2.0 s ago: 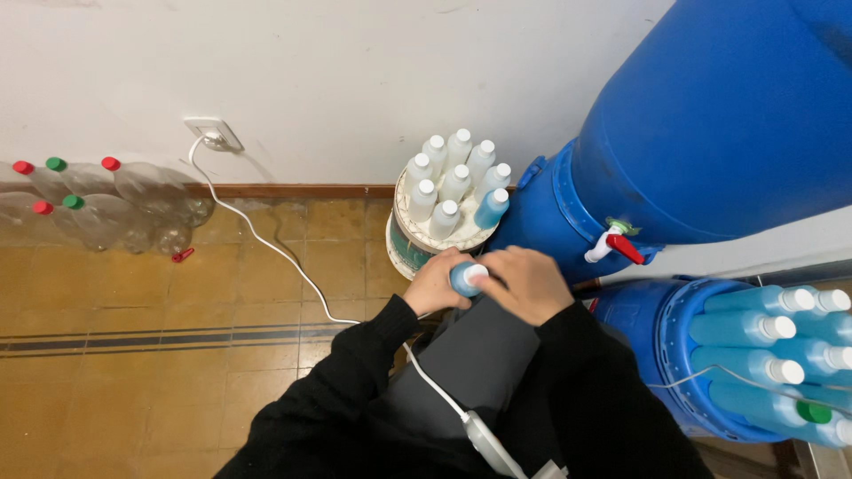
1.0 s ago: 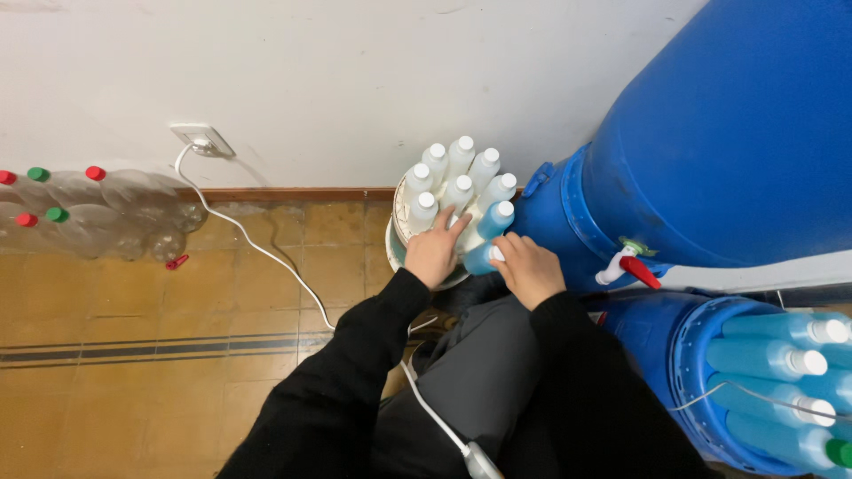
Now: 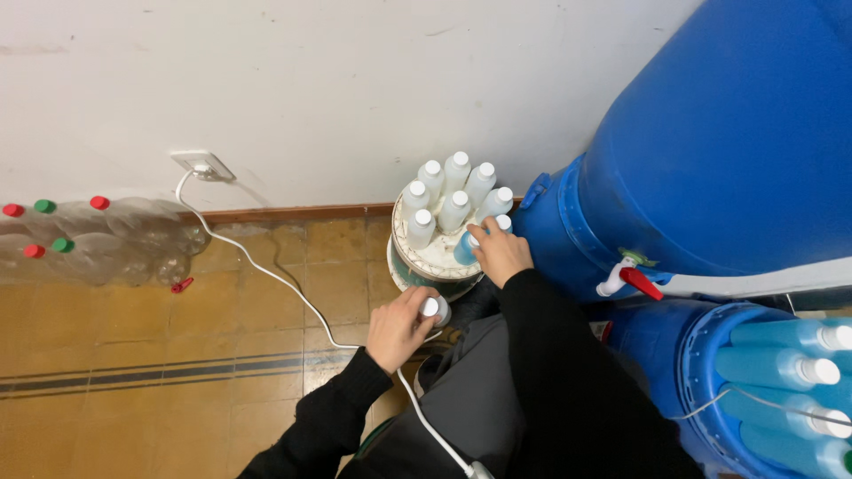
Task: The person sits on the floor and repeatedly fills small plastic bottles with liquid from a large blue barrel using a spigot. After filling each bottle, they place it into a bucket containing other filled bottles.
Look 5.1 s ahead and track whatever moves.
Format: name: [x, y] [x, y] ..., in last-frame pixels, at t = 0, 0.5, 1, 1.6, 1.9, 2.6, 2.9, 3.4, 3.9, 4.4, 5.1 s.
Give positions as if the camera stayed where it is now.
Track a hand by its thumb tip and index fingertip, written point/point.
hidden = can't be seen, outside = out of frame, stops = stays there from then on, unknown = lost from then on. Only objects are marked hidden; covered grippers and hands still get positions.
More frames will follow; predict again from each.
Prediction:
small translucent plastic bottle: [435, 311] [507, 336] [585, 421] outside outside [620, 416] [590, 337] [576, 291] [574, 291] [575, 294] [570, 285]
white bottle cap: [429, 307] [518, 324] [593, 388] outside outside hidden hidden hidden hidden hidden [634, 327]
red spigot handle: [640, 282] [640, 282] [640, 282] [640, 282] [640, 282] [640, 282] [651, 287] [619, 271] [624, 278] [633, 290] [633, 290]
left hand: [436, 322]/[437, 298] [538, 376]/[510, 294] [606, 446]/[601, 395] outside/[694, 478] outside [614, 442]/[643, 409] [579, 358]/[600, 333] [575, 315]/[579, 282] [576, 314]/[582, 280] [578, 316]/[583, 284] [574, 308]/[577, 274]
right hand: [475, 252]/[470, 231] [487, 353]/[513, 285] [590, 391]/[603, 388] [652, 439]/[676, 425] outside [780, 411]/[741, 406] [658, 306]/[675, 296] [609, 276]/[634, 280] [611, 276]/[631, 295] [669, 304]/[632, 320] [618, 307]/[624, 309]

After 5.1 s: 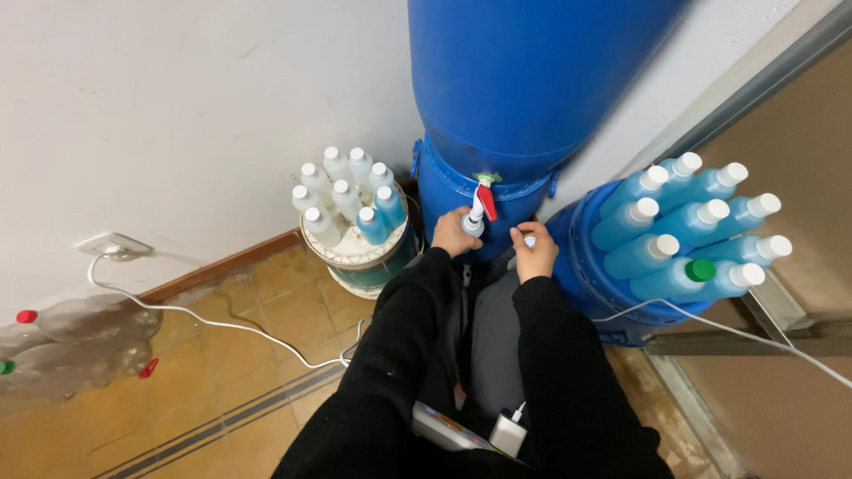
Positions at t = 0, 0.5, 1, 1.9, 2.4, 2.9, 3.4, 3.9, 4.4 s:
white bottle cap: [530, 241] [521, 239] [518, 242] [509, 246] stops
right hand: [514, 229]/[520, 229] [501, 229]/[509, 233] [501, 235]/[506, 239] [494, 242]/[497, 247] stops

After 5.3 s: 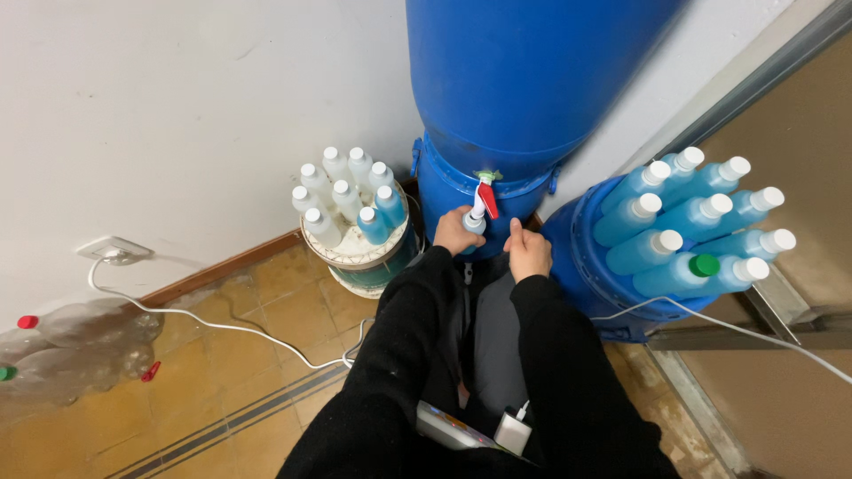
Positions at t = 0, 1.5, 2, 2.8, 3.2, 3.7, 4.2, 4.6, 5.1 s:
small translucent plastic bottle: [473, 226] [483, 229] [482, 228] [483, 228] [480, 224] [434, 224] [395, 249] [368, 270] [358, 276]
white bottle cap: hidden hidden hidden hidden hidden [459, 222] [396, 240] [356, 269] [346, 274]
left hand: [485, 243]/[479, 215] [494, 248]/[489, 218] [491, 247]/[487, 218] [492, 248]/[489, 218] [489, 245]/[485, 214] [447, 246]/[437, 213] [407, 273]/[394, 245] [384, 292]/[372, 262] [370, 296]/[363, 264]
right hand: [518, 218]/[506, 247] [497, 225]/[505, 194] [499, 225]/[505, 192] [514, 219]/[508, 190] [506, 210]/[510, 188] [456, 232]/[445, 217] [399, 253]/[385, 238] [349, 260]/[394, 265] [356, 288]/[334, 269]

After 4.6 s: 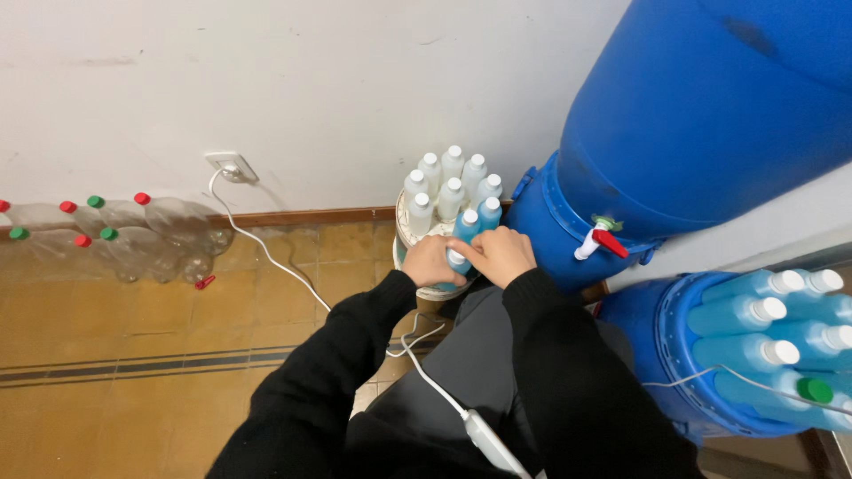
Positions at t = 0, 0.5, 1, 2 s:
small translucent plastic bottle: [457, 261] [442, 263] [435, 243] [452, 241]
white bottle cap: [457, 254] [442, 256] [441, 237] [456, 236]
left hand: [466, 285]/[461, 255] [447, 285]/[449, 254] [445, 259]/[439, 228] [461, 252]/[454, 224]
right hand: [454, 244]/[491, 264] [446, 271]/[434, 247] [440, 246]/[440, 225] [496, 199]/[491, 185]

